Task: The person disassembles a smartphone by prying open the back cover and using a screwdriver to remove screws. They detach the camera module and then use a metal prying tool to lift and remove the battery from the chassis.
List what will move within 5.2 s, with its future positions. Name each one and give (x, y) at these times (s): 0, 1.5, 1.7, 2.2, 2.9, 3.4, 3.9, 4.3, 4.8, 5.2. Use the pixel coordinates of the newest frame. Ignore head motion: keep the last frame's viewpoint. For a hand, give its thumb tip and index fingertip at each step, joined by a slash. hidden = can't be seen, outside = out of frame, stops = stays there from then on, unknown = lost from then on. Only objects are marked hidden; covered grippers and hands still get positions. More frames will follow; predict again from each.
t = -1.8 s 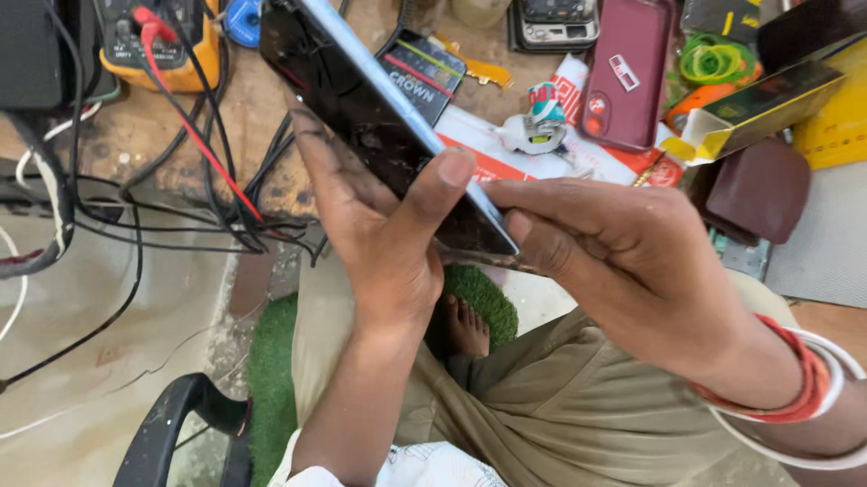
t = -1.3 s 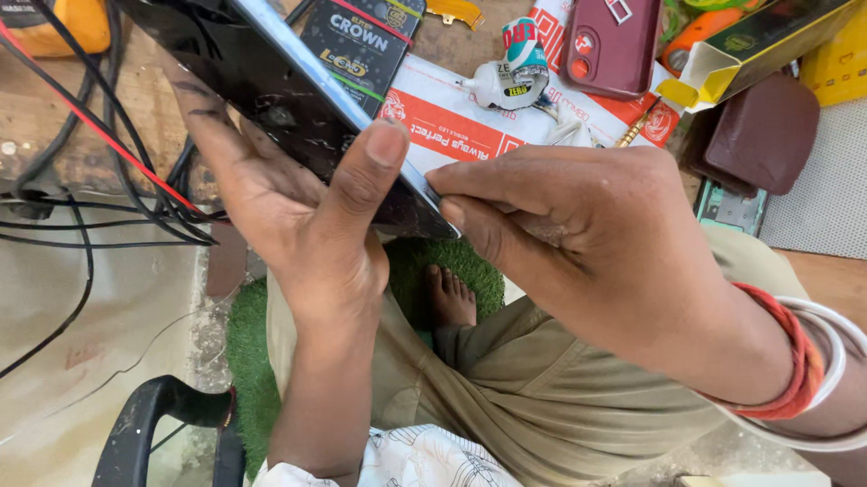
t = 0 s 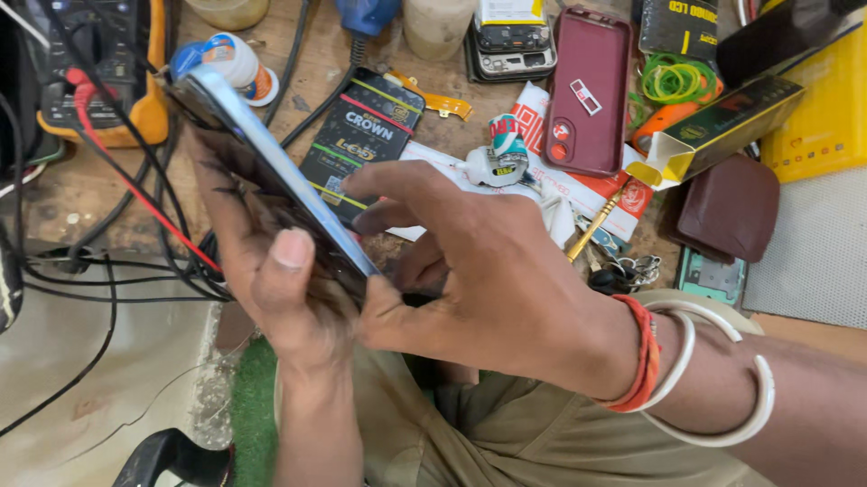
smartphone with cracked screen: (271, 183) (400, 247) (347, 215) (278, 221) (431, 225) (472, 223) (454, 298) (457, 319) (450, 357) (432, 383)
left hand: (296, 247)/(219, 132) (437, 306)/(333, 172) (409, 273)/(300, 161) (333, 258)/(237, 179) (157, 270)/(308, 290) (420, 235)/(405, 191) (383, 268)/(349, 194) (361, 291)/(361, 239) (379, 354)/(383, 331) (402, 358)/(358, 329)
right hand: (377, 292)/(357, 174) (467, 241)/(426, 171) (459, 166)/(441, 99) (426, 216)/(415, 183) (489, 144)/(482, 119) (496, 103)/(497, 70) (472, 163)/(465, 138) (457, 218)/(468, 175) (439, 364)/(426, 271) (436, 429)/(398, 279)

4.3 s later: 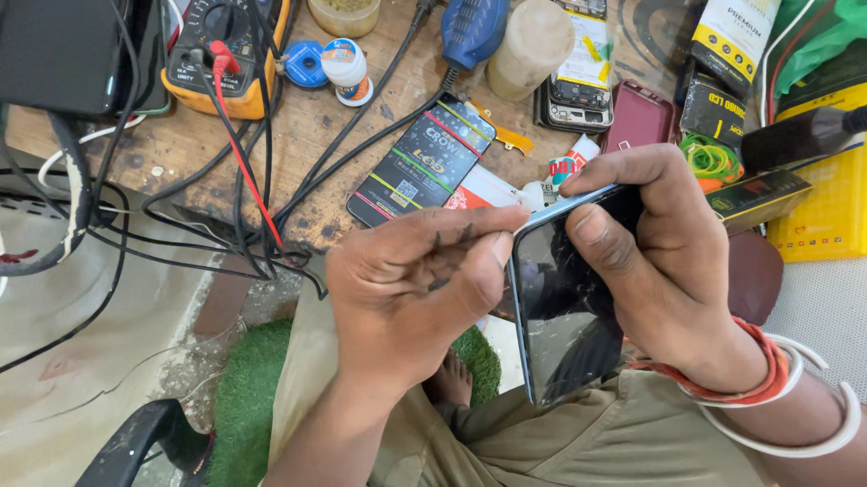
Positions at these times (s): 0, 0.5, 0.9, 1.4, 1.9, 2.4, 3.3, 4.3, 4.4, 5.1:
smartphone with cracked screen: (569, 298) (552, 331) (515, 359) (541, 289) (542, 304) (584, 384) (555, 315) (600, 391) (603, 394) (615, 373)
left hand: (494, 259)/(505, 216) (488, 319)/(492, 301) (509, 325)/(470, 296) (573, 370)/(471, 206) (571, 347)/(489, 234) (576, 482)/(552, 299) (547, 404)/(532, 261) outside/(588, 312) outside/(591, 314) (635, 455)/(605, 295)
right hand: (582, 218)/(590, 188) (529, 341)/(543, 256) (495, 409)/(478, 270) (549, 287)/(716, 183) (549, 308)/(723, 196) (766, 477)/outside (743, 456)/(825, 287) outside/(852, 311) outside/(849, 308) (724, 428)/(668, 382)

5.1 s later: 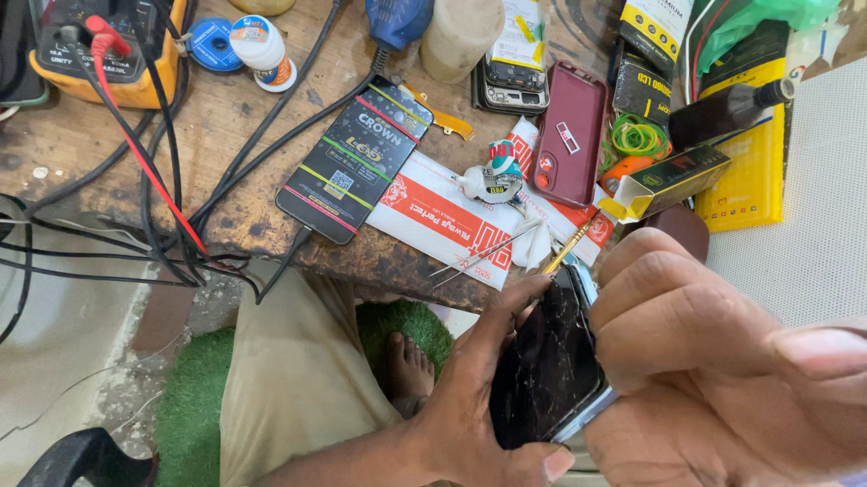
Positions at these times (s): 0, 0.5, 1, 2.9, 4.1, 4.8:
smartphone with cracked screen: (553, 363) (560, 383) (562, 379) (353, 294) (432, 315) (404, 281)
light blue phone back cover: hidden hidden hidden (371, 292) (447, 329) (430, 294)
left hand: (576, 443)/(543, 282) (586, 482)/(549, 289) (591, 464)/(564, 296) (311, 251)/(389, 178) (426, 274)/(490, 269) (386, 242)/(467, 252)
right hand: (651, 412)/(601, 369) (610, 434)/(596, 349) (614, 459)/(638, 337) (598, 373)/(591, 397) (491, 284)/(512, 202) (477, 256)/(480, 189)

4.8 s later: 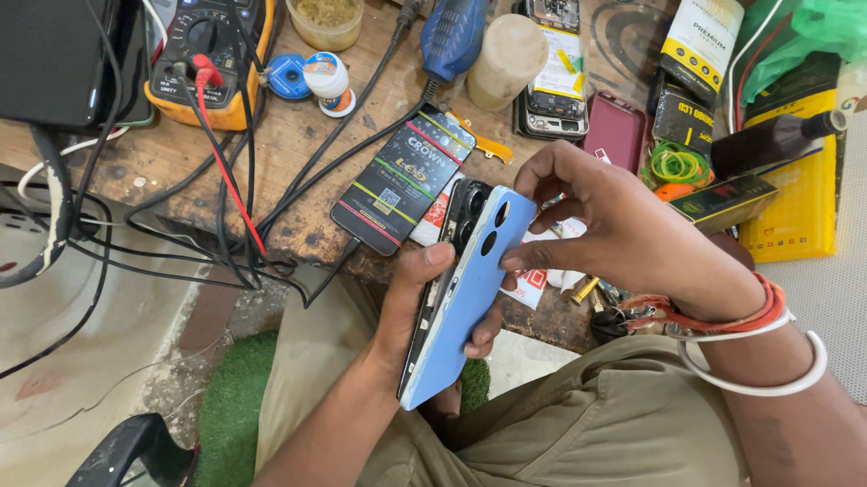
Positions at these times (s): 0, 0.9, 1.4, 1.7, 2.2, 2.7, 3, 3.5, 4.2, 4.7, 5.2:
smartphone with cracked screen: (447, 284) (430, 226) (417, 220) (407, 219) (459, 205) (480, 208) (479, 213) (479, 219) (477, 228) (473, 222) (480, 230)
light blue phone back cover: (470, 298) (445, 222) (460, 198) (449, 200) (471, 184) (478, 212) (420, 245) (403, 240) (413, 242) (404, 245) (403, 250)
gold screwdriver: (587, 288) (587, 288) (587, 288) (587, 288) (587, 288) (587, 288) (587, 288) (587, 288) (586, 283) (629, 213) (698, 192)
left hand: (435, 246)/(505, 262) (410, 183)/(450, 188) (374, 179)/(445, 170) (364, 181)/(450, 162) (400, 179)/(456, 157) (410, 193)/(467, 174) (364, 219)/(456, 178) (338, 207)/(443, 157) (365, 201)/(439, 166) (353, 217)/(432, 174) (362, 222)/(414, 181)
right hand: (515, 265)/(521, 204) (497, 225)/(495, 194) (473, 271)/(471, 200) (476, 278)/(467, 210) (480, 279)/(520, 174) (492, 264)/(517, 219) (532, 211)/(527, 197) (626, 200)/(629, 186) (593, 288)/(580, 280) (617, 244)/(621, 215) (631, 222)/(656, 185)

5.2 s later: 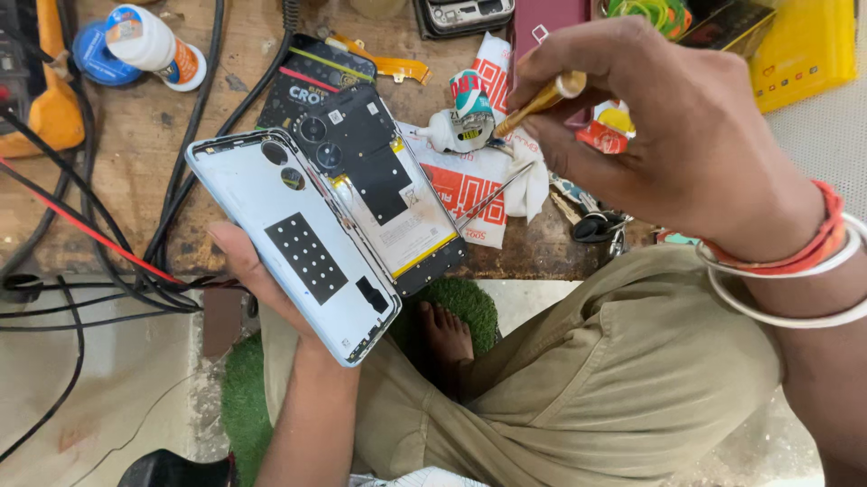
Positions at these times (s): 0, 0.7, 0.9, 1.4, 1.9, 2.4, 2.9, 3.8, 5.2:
smartphone with cracked screen: (383, 189) (386, 213) (388, 216) (396, 216) (392, 217) (391, 216) (385, 215) (371, 225) (373, 237)
light blue phone back cover: (295, 246) (314, 271) (317, 276) (321, 279) (351, 265) (314, 275) (311, 273) (288, 267) (295, 280)
gold screwdriver: (536, 104) hidden (226, 10) (429, 53) (424, 56) (378, 76) (363, 100) (352, 138) (340, 150)
left hand: (216, 240)/(285, 156) (229, 252)/(319, 173) (235, 262)/(324, 184) (248, 276)/(320, 198) (322, 254)/(356, 196) (238, 260)/(315, 190) (235, 258)/(315, 186) (210, 232)/(291, 173) (225, 240)/(305, 184)
right hand: (538, 135)/(549, 75) (429, 52)/outside (376, 75)/(376, 7) (434, 108)/(439, 62) (433, 113)/(434, 62) (419, 112)/(427, 70) (412, 127)/(420, 89) (402, 128)/(404, 100) (389, 161)/(388, 113)

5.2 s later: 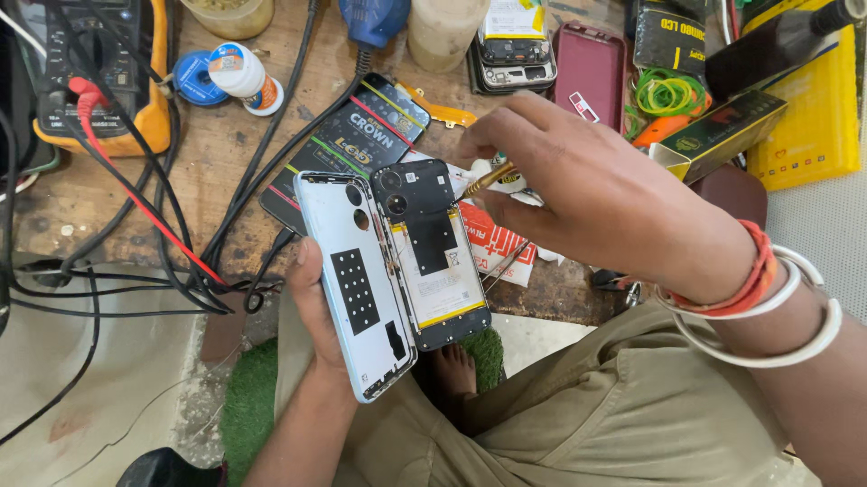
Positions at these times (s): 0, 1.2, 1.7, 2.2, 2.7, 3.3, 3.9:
gold screwdriver: (493, 176) (496, 170) (482, 170) (458, 187) (445, 189) (446, 187) (464, 179)
right hand: (478, 186)/(481, 144) (486, 181)/(490, 150) (478, 183)/(477, 149) (452, 209)/(441, 177) (458, 194)/(442, 149) (448, 210)/(430, 152) (440, 192)/(455, 149)

